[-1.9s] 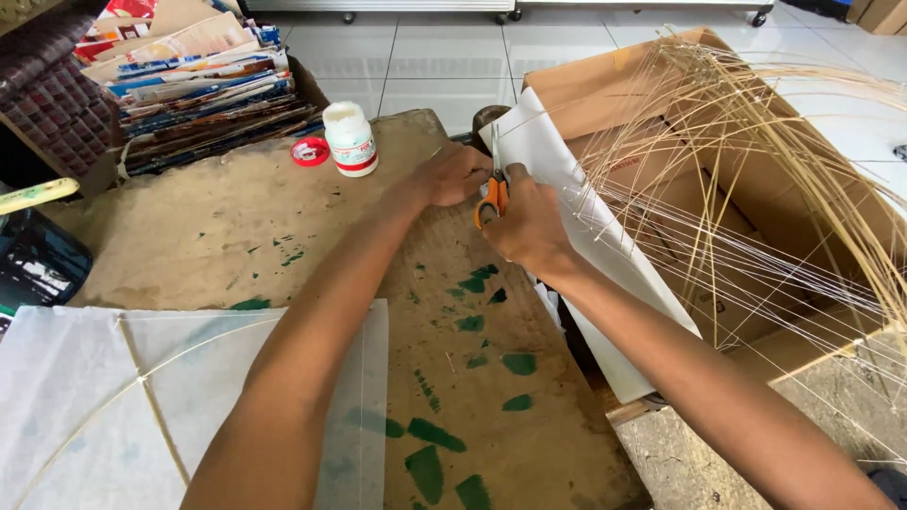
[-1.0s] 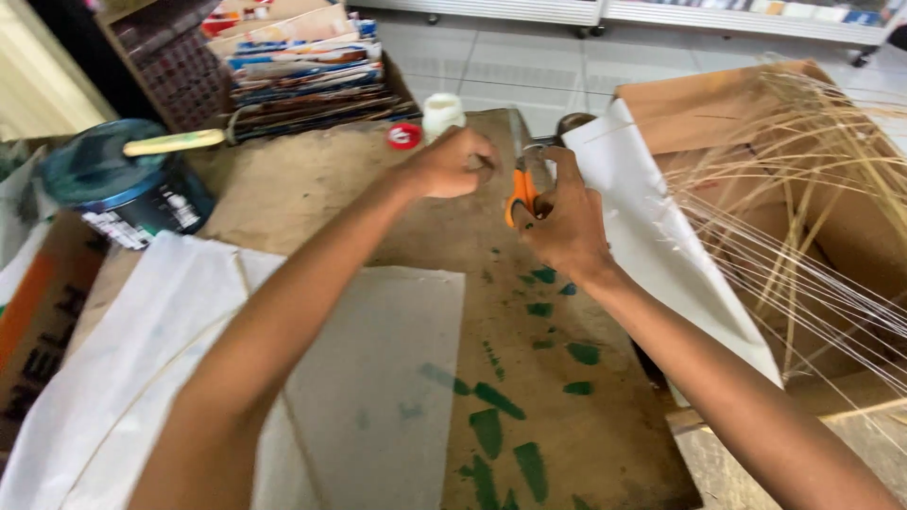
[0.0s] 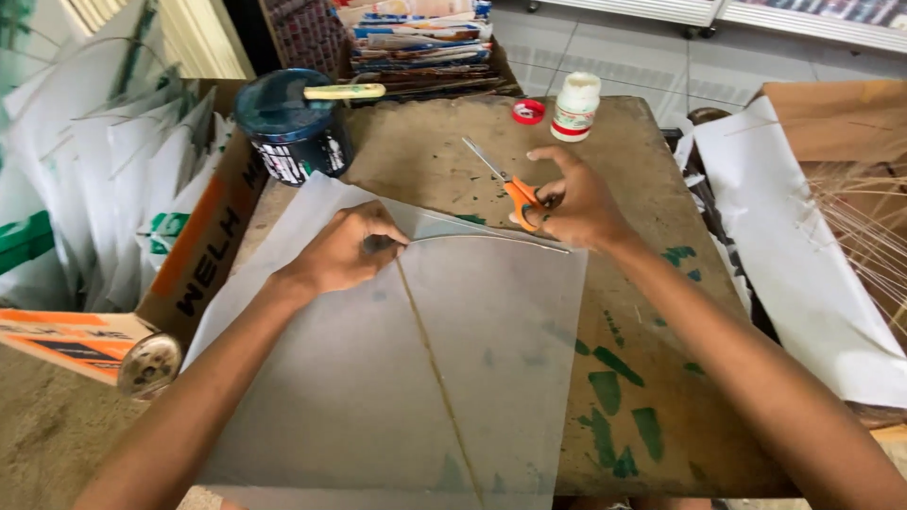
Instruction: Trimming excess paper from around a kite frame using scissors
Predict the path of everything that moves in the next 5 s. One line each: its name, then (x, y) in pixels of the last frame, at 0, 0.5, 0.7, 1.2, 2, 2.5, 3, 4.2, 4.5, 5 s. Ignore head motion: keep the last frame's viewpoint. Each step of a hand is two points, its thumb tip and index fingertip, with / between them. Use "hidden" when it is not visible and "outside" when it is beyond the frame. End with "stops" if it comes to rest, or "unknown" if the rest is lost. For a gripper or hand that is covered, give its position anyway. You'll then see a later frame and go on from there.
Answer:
orange-handled scissors: (513, 188) (552, 213) (554, 214) (560, 215) (552, 189) (453, 176) (445, 197) (516, 174) (499, 171) (508, 174)
white paper kite with bamboo frame: (418, 354) (432, 354) (431, 359) (432, 362) (421, 369) (402, 367) (420, 370) (436, 368) (431, 364) (431, 358)
left hand: (397, 251)/(406, 248) (443, 250)/(449, 239) (500, 268)/(524, 248) (507, 271)/(532, 253) (484, 255)/(501, 232) (384, 258)/(378, 248) (410, 255)/(413, 254) (517, 290)/(519, 301) (525, 300)/(524, 313) (390, 200)/(394, 183)
right hand: (523, 216)/(524, 158) (562, 245)/(562, 195) (558, 248)/(566, 196) (578, 244)/(577, 195) (546, 228)/(560, 174) (459, 205)/(459, 161) (457, 229)/(450, 180) (515, 206)/(521, 159) (507, 199)/(505, 158) (519, 201)/(513, 165)

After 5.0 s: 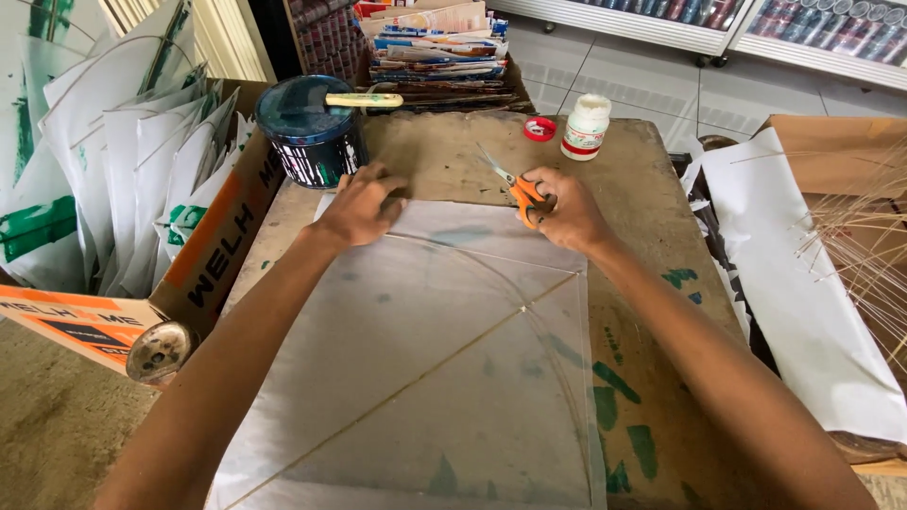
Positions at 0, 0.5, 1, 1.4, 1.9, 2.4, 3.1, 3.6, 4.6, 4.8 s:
orange-handled scissors: (517, 187) (535, 185) (557, 201) (533, 187) (579, 157) (638, 237) (666, 282) (655, 279) (651, 277) (641, 274)
white paper kite with bamboo frame: (432, 361) (438, 365) (431, 344) (417, 331) (421, 331) (429, 332) (426, 333) (427, 334) (438, 329) (435, 329)
left hand: (401, 206)/(406, 190) (378, 205)/(392, 195) (398, 170)/(406, 172) (379, 166)/(386, 162) (503, 194)/(498, 187) (579, 231)/(570, 220) (591, 225)/(591, 218) (589, 222)/(591, 222) (602, 215)/(605, 219) (599, 215)/(604, 219)
right hand: (527, 214)/(523, 179) (539, 213)/(534, 179) (559, 232)/(552, 193) (530, 223)/(530, 183) (556, 185)/(566, 153) (634, 257)/(631, 249) (682, 308)/(660, 292) (682, 308)/(664, 294) (660, 301)/(645, 274) (651, 300)/(634, 270)

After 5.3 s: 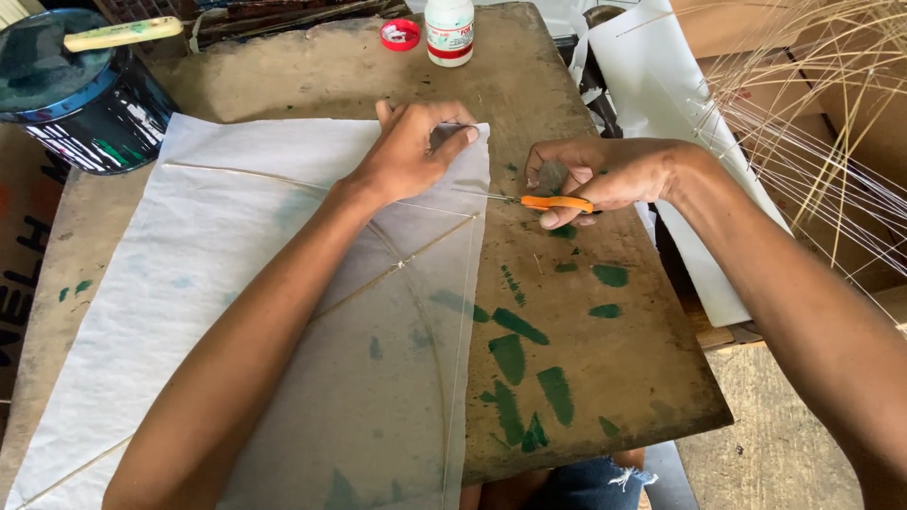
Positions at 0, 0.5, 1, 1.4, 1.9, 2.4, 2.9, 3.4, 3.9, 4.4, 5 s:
orange-handled scissors: (529, 201) (523, 204) (521, 205) (521, 204) (519, 206) (516, 207) (509, 206) (501, 205) (489, 201) (476, 199) (467, 196)
right hand: (543, 229)/(525, 192) (542, 235)/(521, 192) (541, 234)/(519, 194) (543, 236)/(523, 197) (536, 234)/(520, 194) (536, 238)/(513, 195) (528, 236)/(508, 192) (520, 235)/(504, 190) (501, 233)/(490, 186) (491, 230)/(475, 179) (486, 222)/(464, 186)

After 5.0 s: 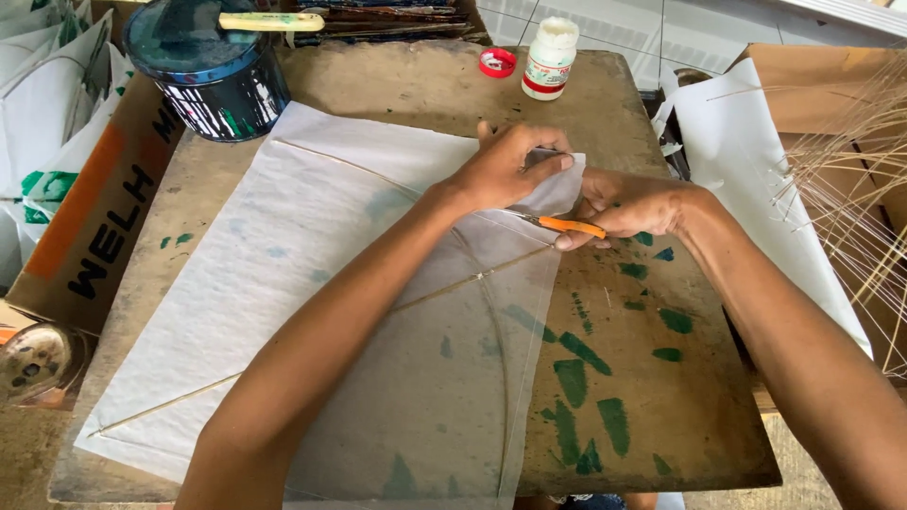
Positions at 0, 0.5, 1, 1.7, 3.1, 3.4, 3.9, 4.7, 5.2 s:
orange-handled scissors: (547, 221) (534, 217) (531, 217) (528, 215) (508, 208) (507, 206) (503, 206) (493, 204) (489, 202)
left hand: (566, 159)/(571, 164) (567, 156)/(574, 164) (485, 135)/(492, 153) (486, 148)/(486, 146) stops
right hand: (563, 248)/(544, 211) (554, 245)/(538, 218) (547, 249)/(535, 221) (547, 247)/(536, 212) (516, 243)/(537, 226) (519, 239)/(536, 225) (514, 240)/(529, 228) (501, 232)/(520, 219) (504, 231)/(525, 218)

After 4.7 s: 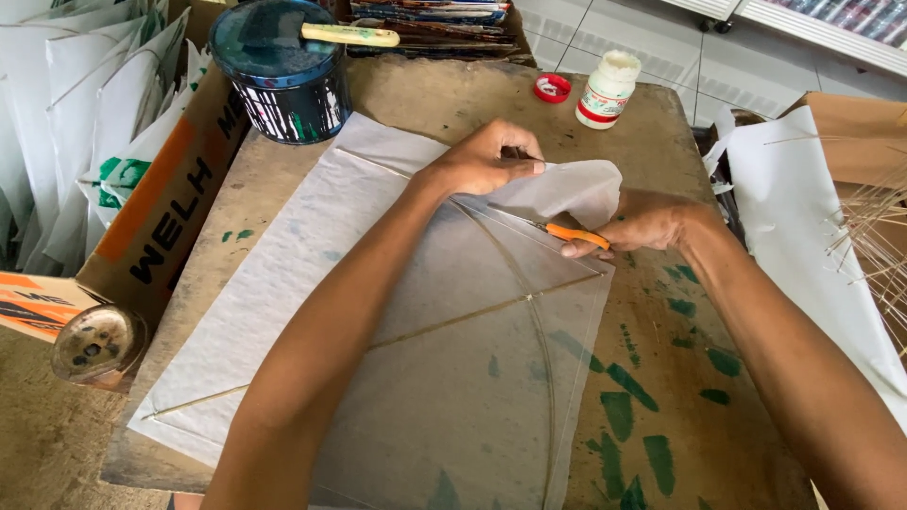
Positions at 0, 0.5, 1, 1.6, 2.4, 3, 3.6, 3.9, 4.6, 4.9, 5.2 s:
orange-handled scissors: (553, 229) (548, 227) (543, 224) (537, 221) (527, 218) (529, 217) (519, 212) (516, 211) (508, 209) (502, 207) (496, 204)
left hand: (544, 170)/(544, 168) (545, 170)/(543, 168) (544, 168)/(539, 169) (544, 166)/(540, 168) (543, 164)/(539, 163) (504, 153)/(501, 156) stops
right hand: (559, 258)/(578, 247) (561, 258)/(583, 246) (549, 255)/(571, 241) (541, 254)/(566, 244) (535, 247)/(560, 241) (538, 250)/(570, 244) (523, 247)/(557, 235) (524, 243)/(556, 233) (513, 241)/(547, 232) (505, 239)/(543, 234) (496, 238)/(534, 229)

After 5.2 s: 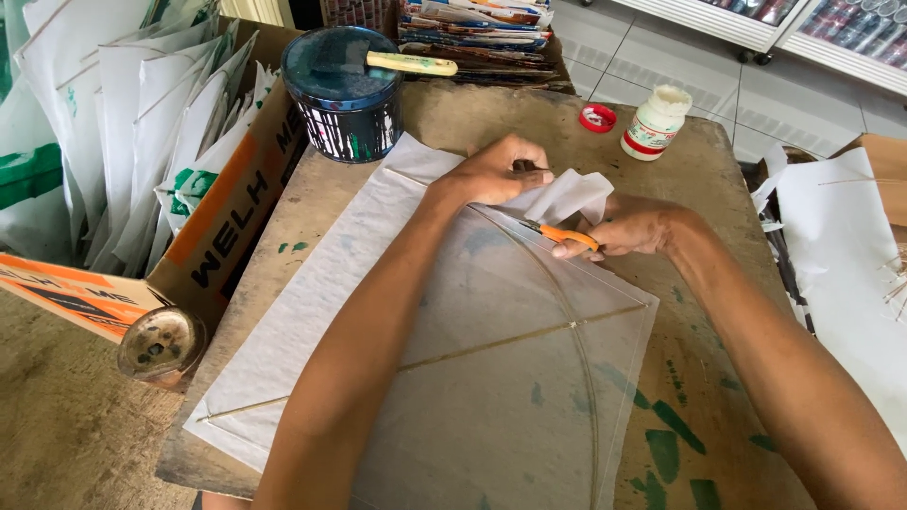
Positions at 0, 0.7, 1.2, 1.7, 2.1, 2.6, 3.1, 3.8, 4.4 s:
orange-handled scissors: (547, 231) (540, 226) (532, 223) (531, 224) (532, 222) (531, 221) (526, 216) (515, 212) (509, 209)
left hand: (552, 177)/(547, 182) (546, 175)/(551, 180) (546, 178)/(554, 179) (544, 174)/(547, 182) (490, 163)/(488, 170) (473, 162)/(486, 167) stops
right hand: (545, 264)/(584, 258) (540, 258)/(575, 249) (532, 256)/(574, 249) (530, 256)/(570, 248) (535, 253)/(564, 248) (532, 254)/(563, 247) (533, 248)/(562, 238) (521, 243)/(543, 232) (513, 236)/(524, 223)

